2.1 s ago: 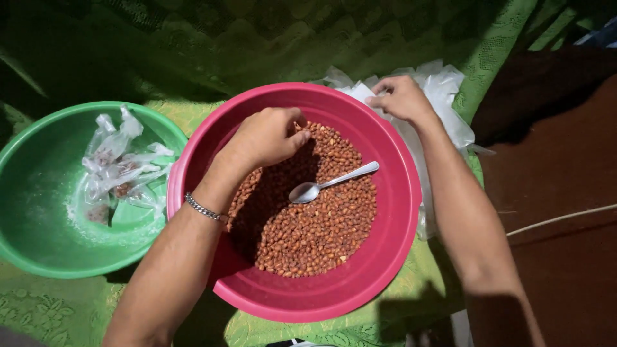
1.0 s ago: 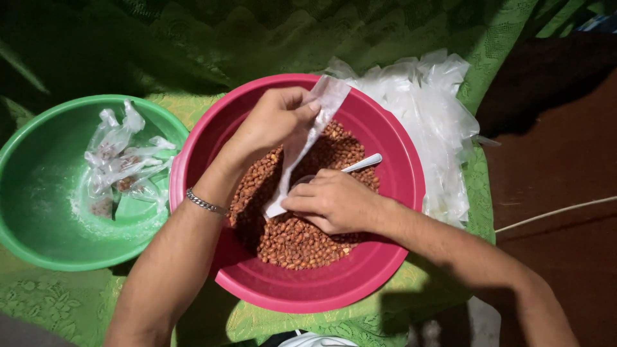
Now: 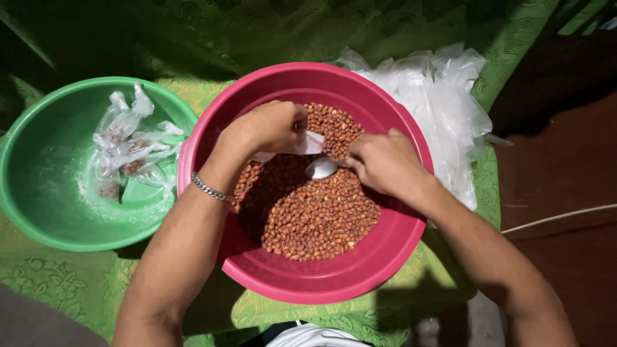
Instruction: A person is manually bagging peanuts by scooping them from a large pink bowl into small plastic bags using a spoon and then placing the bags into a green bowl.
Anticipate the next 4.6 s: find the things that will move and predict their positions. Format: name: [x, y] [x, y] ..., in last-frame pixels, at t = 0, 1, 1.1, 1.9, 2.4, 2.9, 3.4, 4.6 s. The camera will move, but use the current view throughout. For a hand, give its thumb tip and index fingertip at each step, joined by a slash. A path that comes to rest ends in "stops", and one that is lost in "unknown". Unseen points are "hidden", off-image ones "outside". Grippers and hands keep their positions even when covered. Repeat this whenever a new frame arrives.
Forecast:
metal spoon: [337, 164] [376, 153] [387, 151] [378, 152] [374, 141] [378, 133] [377, 128] [412, 70]
small clear plastic bag: [289, 147] [295, 155] [296, 158] [300, 159] [303, 156] [307, 154] [306, 151] [306, 124]
left hand: [296, 145]/[304, 139] [305, 146]/[302, 148] [304, 150]/[301, 152] [319, 143]/[314, 152] [332, 139]/[323, 147] [334, 135]/[333, 141] [330, 127]/[332, 130] [331, 85]/[325, 90]
right hand: [351, 166]/[351, 159] [398, 151]/[398, 154] [406, 150]/[405, 151] [397, 150]/[403, 151] [390, 137]/[397, 130] [392, 127]/[400, 125] [395, 124]/[404, 121] [429, 74]/[448, 68]

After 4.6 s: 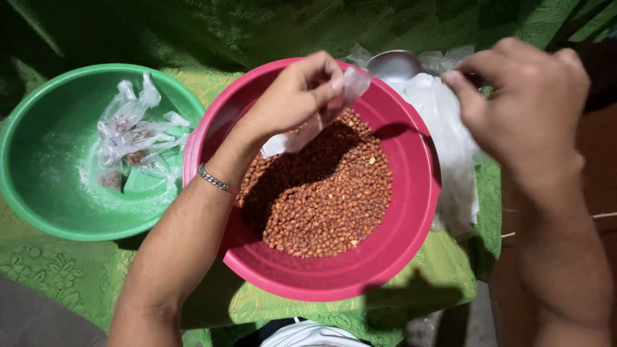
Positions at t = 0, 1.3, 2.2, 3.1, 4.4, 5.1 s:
metal spoon: [429, 70] [345, 170] stops
small clear plastic bag: [316, 120] [336, 91] [343, 101] [354, 120] [338, 94] [333, 97]
left hand: [343, 81]/[338, 86] [345, 65]/[350, 44] [335, 108]/[323, 123] [356, 108]/[361, 72] [338, 91]/[337, 90] [331, 96]/[331, 98]
right hand: [444, 74]/[463, 70] [337, 89]/[331, 85] [364, 93]/[392, 22] [352, 98]/[345, 103] [317, 130]/[314, 125] [330, 101]/[329, 86]

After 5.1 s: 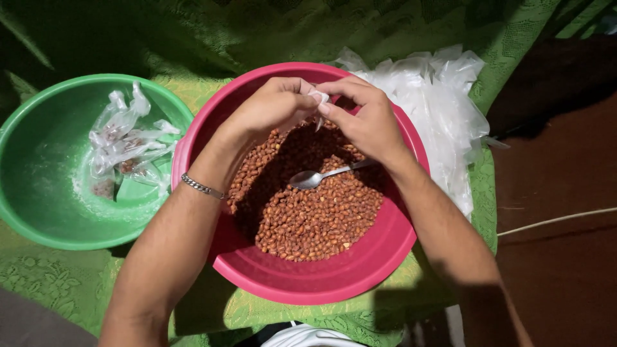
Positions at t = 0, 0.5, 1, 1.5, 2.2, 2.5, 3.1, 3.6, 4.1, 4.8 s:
small clear plastic bag: [318, 101] [331, 114] [344, 107] [326, 103] [322, 89] [223, 48] [98, 156] [100, 152] stops
left hand: [320, 99]/[320, 101] [324, 89]/[337, 89] [336, 101]/[340, 92] [303, 73]/[309, 72] [324, 101]/[326, 93] [218, 57]/[220, 58] [83, 133]/[75, 134] [335, 92]/[339, 78] [318, 107]/[320, 100] [319, 103]/[322, 101]
right hand: [318, 105]/[316, 90] [332, 98]/[334, 101] [339, 99]/[335, 96] [329, 122]/[328, 121] [313, 114]/[310, 109] [315, 122]/[315, 113] [317, 123]/[317, 118] [346, 109]/[342, 111] [460, 66]/[463, 63] [437, 34]/[445, 36]

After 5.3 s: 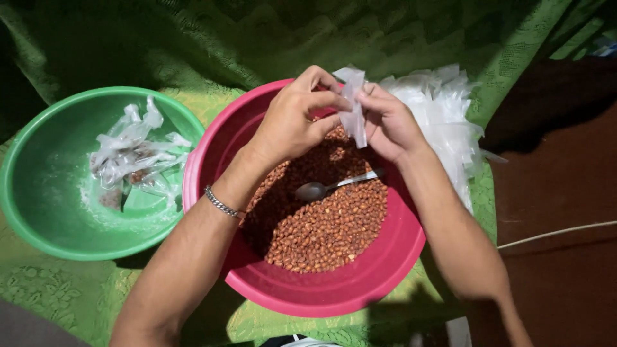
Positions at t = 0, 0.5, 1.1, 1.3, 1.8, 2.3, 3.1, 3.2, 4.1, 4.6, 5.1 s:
metal spoon: [336, 185] [336, 185] [334, 185] [336, 187] [341, 168] [340, 192] [341, 204] [347, 200] [384, 169] [389, 173] [377, 174]
small clear plastic bag: [353, 108] [331, 79] [313, 108] [311, 148] [291, 146] [286, 145] [310, 137] [310, 139] [300, 172] stops
left hand: [345, 117]/[348, 108] [320, 71]/[318, 82] [311, 101]/[311, 105] [323, 137]/[320, 133] [310, 120]/[312, 117] [315, 110]/[316, 115] [317, 135]/[314, 135] [316, 135]/[313, 137] [313, 172]/[319, 171] [326, 159]/[318, 167] [328, 159]/[317, 169]
right hand: [358, 95]/[364, 100] [339, 127]/[343, 71] [342, 186]/[351, 180] [351, 188]/[350, 180] [356, 175]/[351, 164] [349, 191]/[360, 190] [354, 205]/[361, 201] [364, 201]/[369, 199] [401, 169]/[407, 175] [407, 175]/[411, 179] [396, 175]/[403, 176]

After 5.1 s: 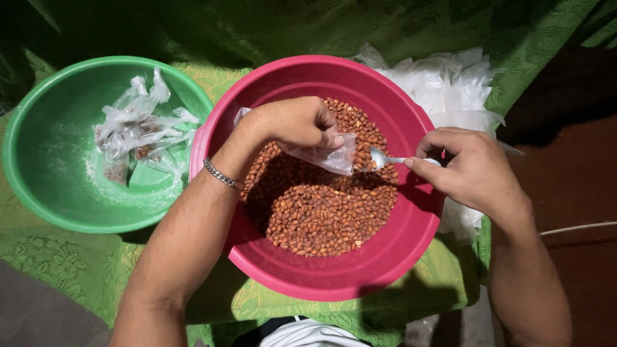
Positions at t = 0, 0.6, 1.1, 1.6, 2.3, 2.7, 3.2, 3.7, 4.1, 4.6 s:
metal spoon: [392, 160] [381, 146] [378, 125] [425, 86] [378, 149] [339, 180] [386, 172] [409, 150] [401, 126] [458, 97]
small clear plastic bag: [310, 153] [313, 149] [316, 136] [323, 108] [329, 71] [343, 90] [350, 113] [343, 140] [346, 128] [344, 94]
left hand: [341, 143]/[329, 153] [344, 137]/[337, 151] [346, 118]/[330, 138] [351, 84]/[356, 95] [326, 28]/[340, 42] [352, 74]/[357, 75] [355, 112]/[356, 109] [354, 143]/[342, 146] [355, 121]/[359, 124] [355, 76]/[346, 99]
right hand: [412, 162]/[420, 164] [397, 144]/[408, 145] [396, 133]/[399, 120] [444, 91]/[460, 89] [386, 151]/[395, 149] [343, 181]/[351, 173] [403, 175]/[406, 176] [429, 153]/[438, 154] [413, 123]/[428, 125] [476, 104]/[490, 108]

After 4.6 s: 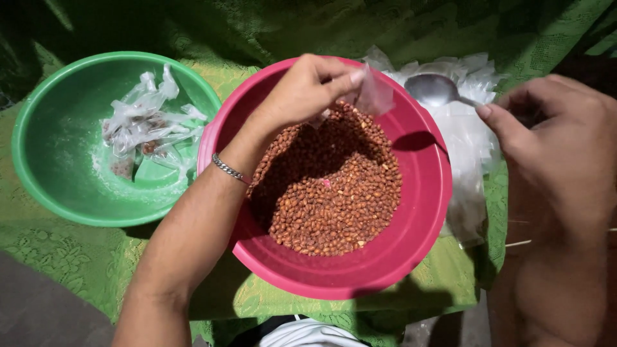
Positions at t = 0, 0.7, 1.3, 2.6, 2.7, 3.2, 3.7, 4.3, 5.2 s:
metal spoon: [465, 100] [357, 176] stops
small clear plastic bag: [352, 94] [343, 66] [351, 70] [352, 109] [348, 106] [355, 117] [367, 108] [365, 113] [338, 107]
left hand: [364, 76]/[354, 99] [338, 27]/[349, 14] [337, 32]/[362, 44] [349, 87]/[338, 107] [342, 87]/[341, 100] [349, 120]/[369, 76] [372, 113]/[381, 95] [349, 140]/[349, 134] [349, 89]/[345, 92]
right hand: [482, 107]/[496, 111] [370, 173]/[374, 179] [349, 83]/[344, 92] [344, 116]/[345, 111] [348, 111]/[347, 115] [356, 104]/[353, 112] [371, 96]/[366, 104] [362, 104]/[362, 104] [343, 117]/[334, 108]

